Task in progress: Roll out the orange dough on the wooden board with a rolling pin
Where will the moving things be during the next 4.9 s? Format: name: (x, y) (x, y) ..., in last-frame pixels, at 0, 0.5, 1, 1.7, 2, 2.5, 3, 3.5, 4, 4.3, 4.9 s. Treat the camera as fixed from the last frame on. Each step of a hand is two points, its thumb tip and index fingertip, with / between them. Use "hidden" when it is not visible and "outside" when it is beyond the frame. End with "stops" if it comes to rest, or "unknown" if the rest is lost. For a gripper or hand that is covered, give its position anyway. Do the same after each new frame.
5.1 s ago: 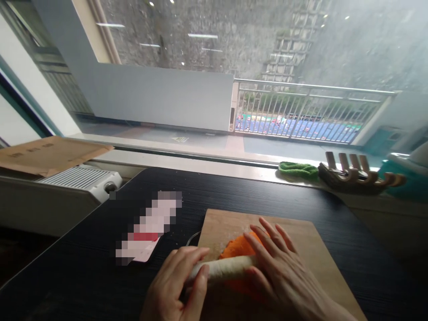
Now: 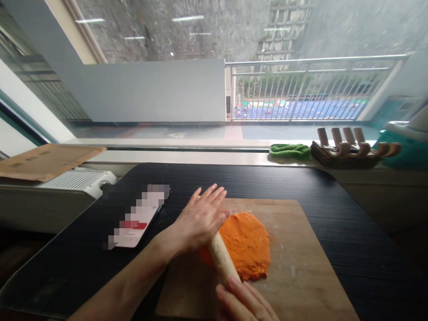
wooden rolling pin: (223, 259) (240, 237) (217, 253) (226, 242) (226, 237) (227, 230) (227, 217) (241, 212) (261, 198) stops
left hand: (227, 212)/(226, 194) (264, 197)/(256, 183) (210, 223)/(209, 203) (203, 229)/(204, 202) (207, 236)/(210, 207) (212, 227)/(212, 202) (210, 210)/(214, 191) (238, 214)/(247, 212) (249, 212)/(256, 217) (251, 210)/(251, 220) (248, 213)/(251, 223)

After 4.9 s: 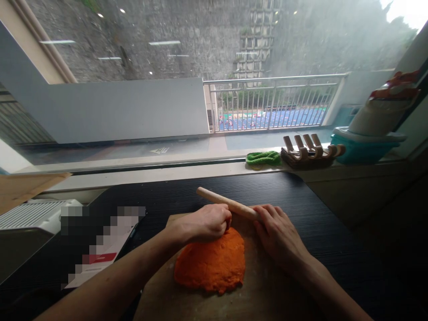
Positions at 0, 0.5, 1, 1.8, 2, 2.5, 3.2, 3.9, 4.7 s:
wooden rolling pin: (239, 208) (239, 208) (239, 208) (234, 212) (233, 211) (233, 211) (230, 208) (194, 204) (148, 239)
orange dough: (212, 260) (212, 261) (212, 261) (210, 271) (209, 272) (209, 272) (202, 271) (203, 270) (200, 278)
left hand: (225, 224)/(228, 234) (228, 229)/(235, 241) (226, 231)/(237, 236) (214, 236)/(223, 240) (209, 238)/(216, 242) (213, 243)/(216, 245) (182, 311)/(180, 257) (175, 263)/(156, 226) (135, 265)/(147, 241)
right hand: (259, 222)/(251, 214) (258, 221)/(251, 215) (258, 223)/(251, 215) (257, 224)/(250, 215) (257, 224)/(250, 215) (257, 224)/(249, 214) (211, 245)/(204, 247) (203, 206)/(187, 208) (191, 250)/(186, 260)

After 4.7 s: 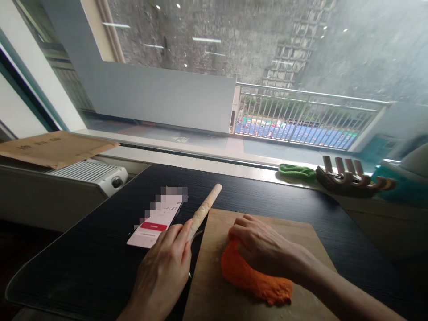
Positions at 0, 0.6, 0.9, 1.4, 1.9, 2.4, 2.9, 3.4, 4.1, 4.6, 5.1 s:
orange dough: (254, 269) (256, 275) (255, 277) (252, 279) (255, 282) (254, 276) (262, 283) (262, 276) (267, 282) stops
left hand: (186, 239)/(193, 221) (217, 256)/(223, 230) (216, 254)/(224, 232) (217, 253)/(224, 234) (218, 252)/(224, 233) (219, 256)/(225, 234) stops
right hand: (239, 241)/(233, 249) (244, 243)/(240, 251) (245, 252)/(232, 255) (234, 254)/(222, 268) (227, 259)/(224, 270) (236, 290)/(223, 283) (238, 286)/(239, 289) (273, 254)/(239, 238) (254, 250)/(246, 267) (258, 246)/(251, 260) (254, 244)/(251, 262)

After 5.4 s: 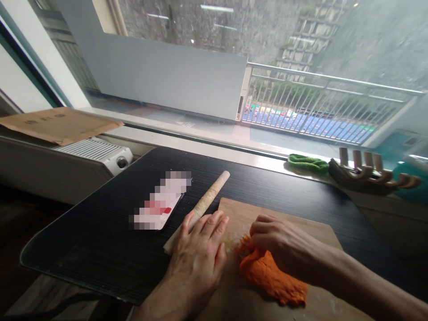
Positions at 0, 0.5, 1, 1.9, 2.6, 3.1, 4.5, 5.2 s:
orange dough: (272, 270) (273, 264) (273, 266) (272, 264) (271, 257) hidden (268, 262) (264, 266)
right hand: (267, 239)/(253, 255) (281, 230)/(270, 236) (273, 229)/(266, 240) (303, 229)/(287, 233) (305, 238)/(293, 241) unknown

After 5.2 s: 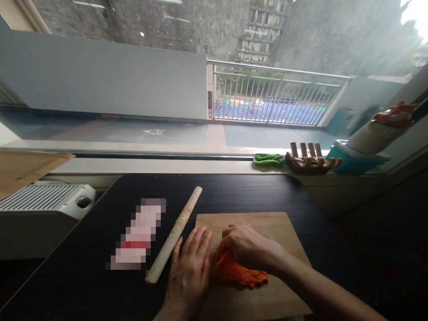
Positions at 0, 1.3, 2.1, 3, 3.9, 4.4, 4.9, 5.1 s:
orange dough: (238, 265) (238, 266) (245, 259) (241, 261) (244, 262) (247, 272) (248, 260) (247, 259)
left hand: (204, 256)/(212, 233) (205, 256)/(212, 233) (209, 262)/(220, 239) (207, 264)/(221, 239) (240, 246)/(244, 247) (243, 268)/(257, 263) (250, 250)/(255, 237) (241, 253)/(243, 230)
right hand: (234, 248)/(222, 256) (243, 277)/(235, 271) (271, 242)/(263, 247) (256, 242)/(252, 253) (267, 258)/(268, 261) (273, 274)/(263, 274) (277, 263)/(267, 262) (281, 271)/(273, 270)

